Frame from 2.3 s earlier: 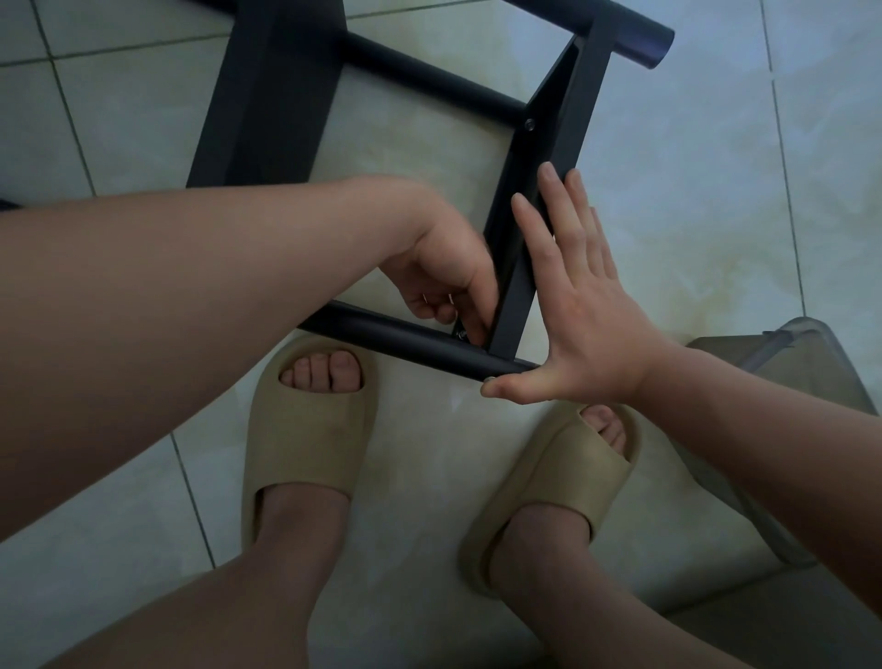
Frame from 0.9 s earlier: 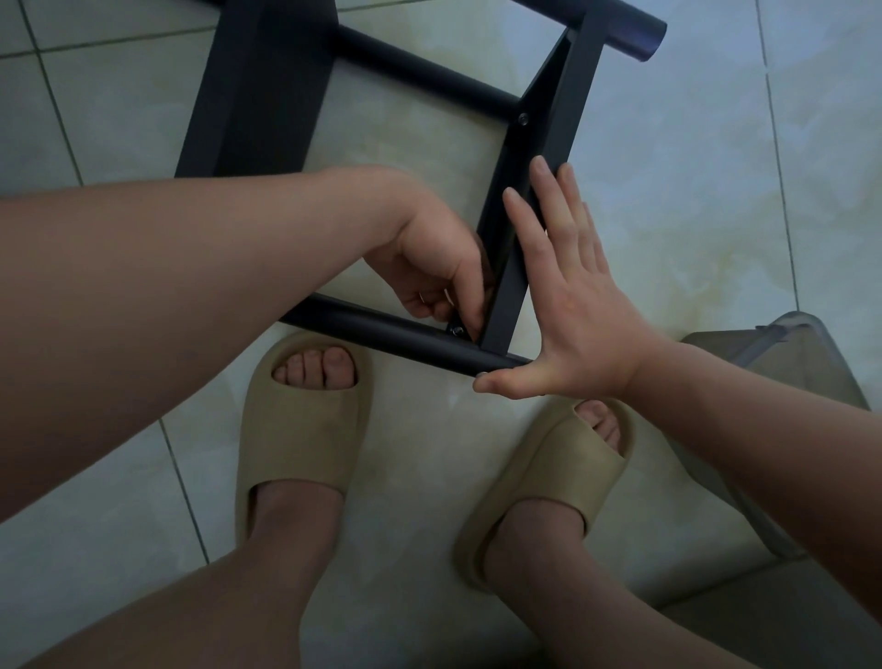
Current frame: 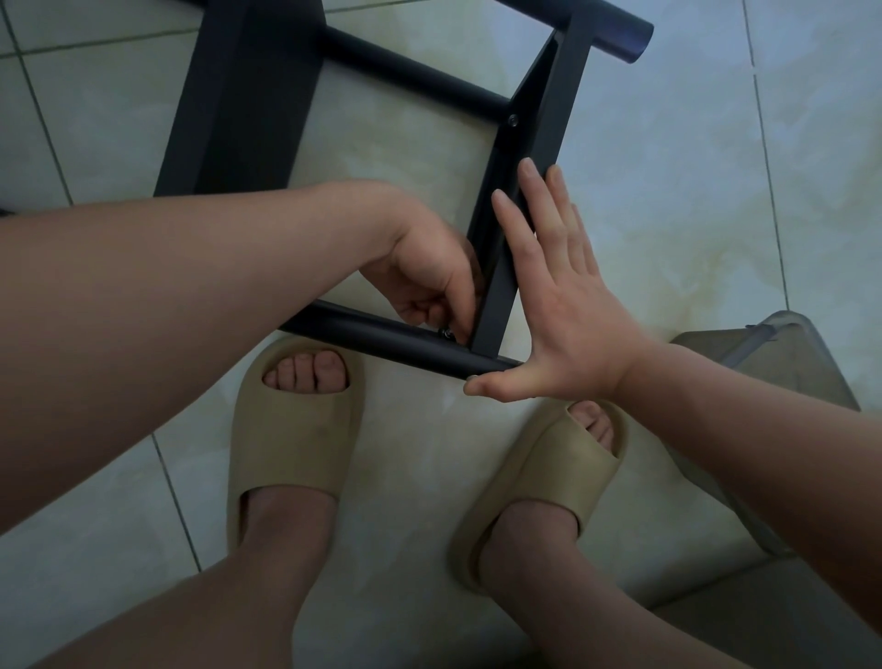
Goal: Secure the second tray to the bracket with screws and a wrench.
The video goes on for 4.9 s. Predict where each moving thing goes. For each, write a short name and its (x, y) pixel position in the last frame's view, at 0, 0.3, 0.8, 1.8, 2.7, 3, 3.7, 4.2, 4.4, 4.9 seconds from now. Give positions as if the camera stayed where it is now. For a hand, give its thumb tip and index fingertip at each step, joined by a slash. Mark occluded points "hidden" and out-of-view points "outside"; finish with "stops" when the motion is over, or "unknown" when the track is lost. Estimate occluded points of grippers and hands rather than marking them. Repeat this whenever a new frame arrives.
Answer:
black metal tray rack: (252, 91) (253, 90) (254, 90) (255, 92) (255, 94) (255, 91) (241, 98) (237, 140) (159, 165) outside
left hand: (459, 337)/(470, 334) (465, 332)/(472, 339) (456, 337)/(472, 332) (463, 331)/(472, 336) (458, 340)/(467, 337) (454, 334)/(474, 335) outside outside outside (284, 136)/(301, 77)
right hand: (451, 367)/(499, 194) (451, 370)/(500, 193) (452, 368)/(500, 194) (452, 367)/(501, 195) (451, 368)/(501, 196) (454, 371)/(498, 195) (569, 132)/outside (546, 131)/outside (593, 116)/outside (603, 271)/outside

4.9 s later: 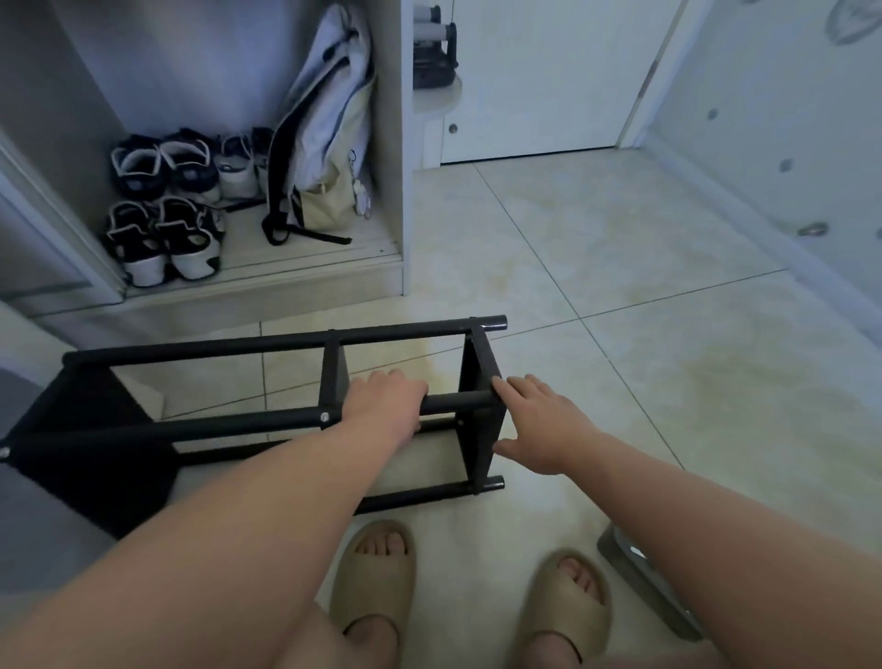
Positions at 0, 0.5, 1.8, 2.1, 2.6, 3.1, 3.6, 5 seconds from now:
black metal tray rack: (328, 407) (328, 421) (299, 390) (299, 390) (299, 390) (299, 390) (320, 434) (358, 506)
silver screw: hidden hidden hidden hidden hidden (699, 467) (576, 511) (560, 585)
left hand: (411, 413)/(414, 400) (442, 429)/(447, 399) (630, 517)/(617, 515) (631, 523)/(618, 522) (629, 521)/(608, 511) (547, 445)/(543, 443) (431, 467)/(436, 408) (529, 526)/(519, 555)
right hand: (493, 437)/(495, 372) (514, 461)/(516, 389) (702, 603)/(691, 601) (700, 598)/(691, 600) (712, 606)/(710, 608) (686, 486)/(685, 475) (587, 508)/(591, 510) (574, 607)/(578, 602)

